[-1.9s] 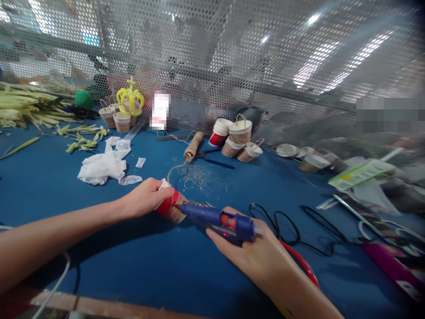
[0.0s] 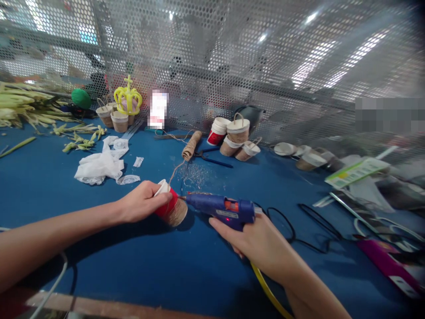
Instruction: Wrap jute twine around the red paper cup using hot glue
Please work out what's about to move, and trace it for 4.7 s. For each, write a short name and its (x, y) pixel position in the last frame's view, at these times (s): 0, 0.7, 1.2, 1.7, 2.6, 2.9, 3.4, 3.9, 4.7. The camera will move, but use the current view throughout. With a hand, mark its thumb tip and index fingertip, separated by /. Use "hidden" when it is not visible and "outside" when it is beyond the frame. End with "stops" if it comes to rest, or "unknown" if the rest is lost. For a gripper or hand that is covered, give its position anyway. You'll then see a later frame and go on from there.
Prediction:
blue hot glue gun: (222, 209) (222, 209) (219, 218) (221, 205) (222, 207) (223, 213) (224, 213) (220, 203) (233, 174)
left hand: (173, 195)/(175, 211) (172, 195)/(175, 209) (173, 197)/(179, 208) (171, 198)/(161, 212) (170, 199)/(162, 214) (172, 197)/(176, 210) (172, 196)/(176, 210) (171, 196)/(167, 213) (170, 189)/(160, 205)
right hand: (211, 219)/(229, 235) (210, 221)/(226, 234) (209, 227)/(217, 236) (210, 217)/(230, 235) (210, 219)/(227, 233) (211, 222)/(224, 237) (209, 225)/(227, 239) (208, 214)/(231, 236) (230, 172)/(237, 183)

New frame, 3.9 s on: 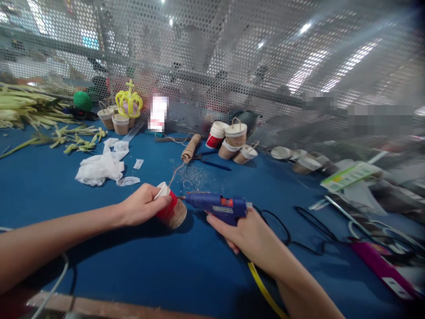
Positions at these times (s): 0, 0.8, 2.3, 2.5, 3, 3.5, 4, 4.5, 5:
red paper cup partly wrapped in twine: (170, 208) (168, 202) (175, 211) (176, 213) (175, 212) (175, 212) (175, 213) (171, 192) (168, 196)
blue hot glue gun: (218, 205) (231, 177) (222, 183) stops
jute twine strand: (175, 173) (175, 173) (187, 188) (186, 190) (188, 190) (187, 192) (186, 184) (172, 178) (172, 178)
left hand: (170, 198)/(167, 214) (169, 191)/(160, 206) (175, 199)/(170, 211) (175, 201)/(170, 213) (175, 202)/(168, 215) (174, 206)/(163, 222) (172, 207)/(159, 224) (169, 188)/(175, 195) (174, 186)/(173, 190)
right hand: (207, 216)/(229, 237) (228, 175)/(234, 186) (188, 174)/(187, 182) (188, 177)/(187, 185) (188, 180)/(187, 188) (186, 183)/(187, 192) (181, 187)/(185, 198) (187, 184)/(180, 181) (171, 210)/(174, 187)

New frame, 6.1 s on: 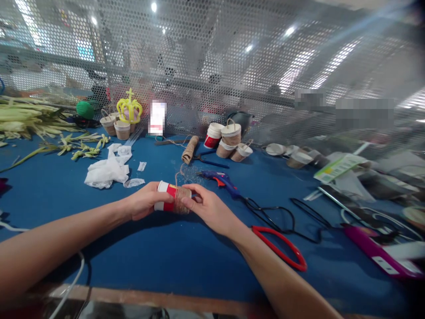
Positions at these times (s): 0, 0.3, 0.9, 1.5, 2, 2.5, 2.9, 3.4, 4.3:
blue hot glue gun: (222, 179) (222, 179) (222, 179) (222, 179) (222, 179) (222, 179) (222, 179) (219, 179) (213, 207)
left hand: (176, 201)/(184, 194) (176, 199)/(184, 195) (177, 202)/(184, 195) (178, 203)/(187, 195) (177, 193)/(183, 193) (177, 191)/(175, 198) (174, 190)/(174, 196) (175, 191)/(175, 198) (174, 186)/(173, 192)
right hand: (182, 197)/(180, 189) (181, 198)/(180, 190) (183, 195)/(180, 189) (183, 195)/(181, 189) (181, 201)/(180, 188) (176, 216)/(176, 193) (179, 216)/(180, 191) (223, 187)/(226, 186) (206, 216)/(208, 219)

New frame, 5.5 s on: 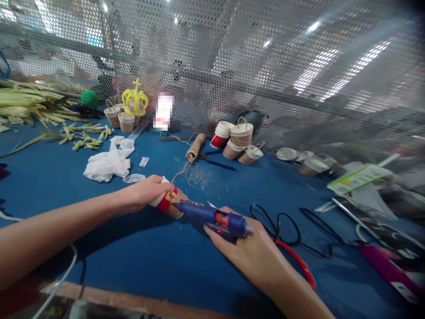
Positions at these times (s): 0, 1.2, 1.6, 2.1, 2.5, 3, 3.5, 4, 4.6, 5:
blue hot glue gun: (214, 219) (219, 215) (222, 211) (222, 211) (223, 211) (224, 212) (222, 213) (218, 220) (215, 224) (222, 213)
left hand: (177, 188)/(179, 196) (177, 193)/(179, 204) (177, 194)/(180, 205) (174, 197)/(176, 207) (174, 196)/(177, 207) (176, 196)/(179, 208) (175, 196)/(178, 206) (176, 193)/(183, 202) (175, 191)/(183, 201) (179, 193)/(180, 205)
right hand: (209, 222)/(214, 229) (211, 223)/(214, 228) (211, 220)/(212, 224) (212, 218)/(222, 231) (213, 219)/(225, 236) (213, 223)/(229, 240) (212, 221)/(226, 238) (208, 229)/(210, 228) (210, 228)/(212, 232) (215, 219)/(220, 228)

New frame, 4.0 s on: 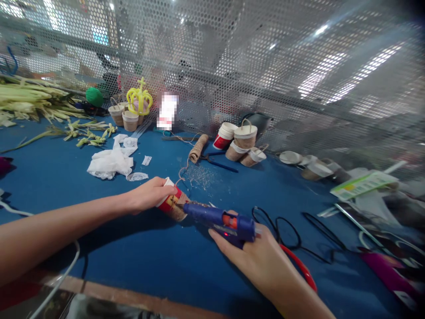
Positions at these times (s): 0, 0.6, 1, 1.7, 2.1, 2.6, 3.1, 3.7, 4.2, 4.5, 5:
red paper cup partly wrapped in twine: (174, 202) (173, 202) (176, 205) (175, 200) (177, 205) (180, 207) (179, 207) (177, 211) (180, 217) (182, 219) (184, 219)
blue hot glue gun: (220, 222) (218, 225) (225, 214) (243, 187) (238, 174) (233, 182) stops
jute twine strand: (181, 175) (181, 175) (181, 175) (181, 175) (181, 175) (181, 175) (193, 192) (200, 196) (196, 203) (195, 202) (193, 200)
left hand: (179, 192)/(185, 202) (178, 191)/(185, 201) (182, 193)/(182, 205) (177, 191)/(176, 201) (180, 195)/(179, 205) (181, 199)/(179, 210) (180, 201)/(180, 206) (183, 199)/(182, 206) (185, 208)/(185, 212) (188, 211)/(188, 214) (186, 214)/(185, 218)
right hand: (210, 230)/(212, 229) (212, 229)/(214, 233) (217, 220)/(222, 229) (232, 196)/(238, 204) (233, 175)/(237, 185) (203, 180)/(200, 192) (195, 186)/(194, 191) (202, 195)/(203, 202) (199, 188)/(198, 196) (197, 188)/(197, 196) (193, 190)/(195, 200)

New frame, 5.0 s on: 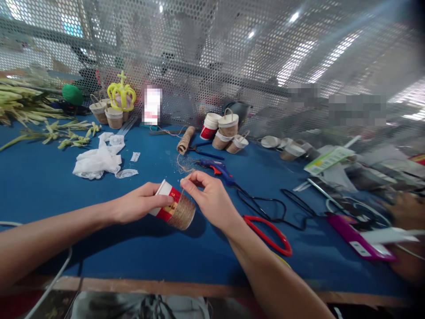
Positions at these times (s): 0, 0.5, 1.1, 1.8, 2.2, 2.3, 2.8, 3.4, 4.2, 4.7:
red paper cup partly wrapped in twine: (175, 206) (175, 205) (167, 188) (167, 187) (168, 187) (167, 186) (169, 185) (167, 197) (166, 193) (165, 191)
blue hot glue gun: (218, 167) (218, 167) (218, 167) (218, 167) (218, 167) (218, 167) (218, 167) (218, 167) (214, 163) (211, 186)
jute twine strand: (182, 188) (181, 187) (184, 172) (176, 161) stops
left hand: (176, 202)/(175, 205) (175, 202)/(176, 207) (167, 178)/(173, 181) (165, 173)/(175, 177) (166, 173)/(175, 176) (165, 171)/(173, 175) (169, 174)/(174, 183) (174, 184)/(167, 198) (169, 178)/(165, 194) (166, 178)/(167, 191)
right hand: (181, 179)/(184, 188) (180, 182)/(183, 192) (189, 172)/(183, 173) (176, 192)/(178, 173) (174, 192)/(178, 173) (173, 192)/(178, 172) (178, 197)/(177, 176) (168, 212)/(161, 182) (217, 168)/(216, 168) (202, 199)/(202, 204)

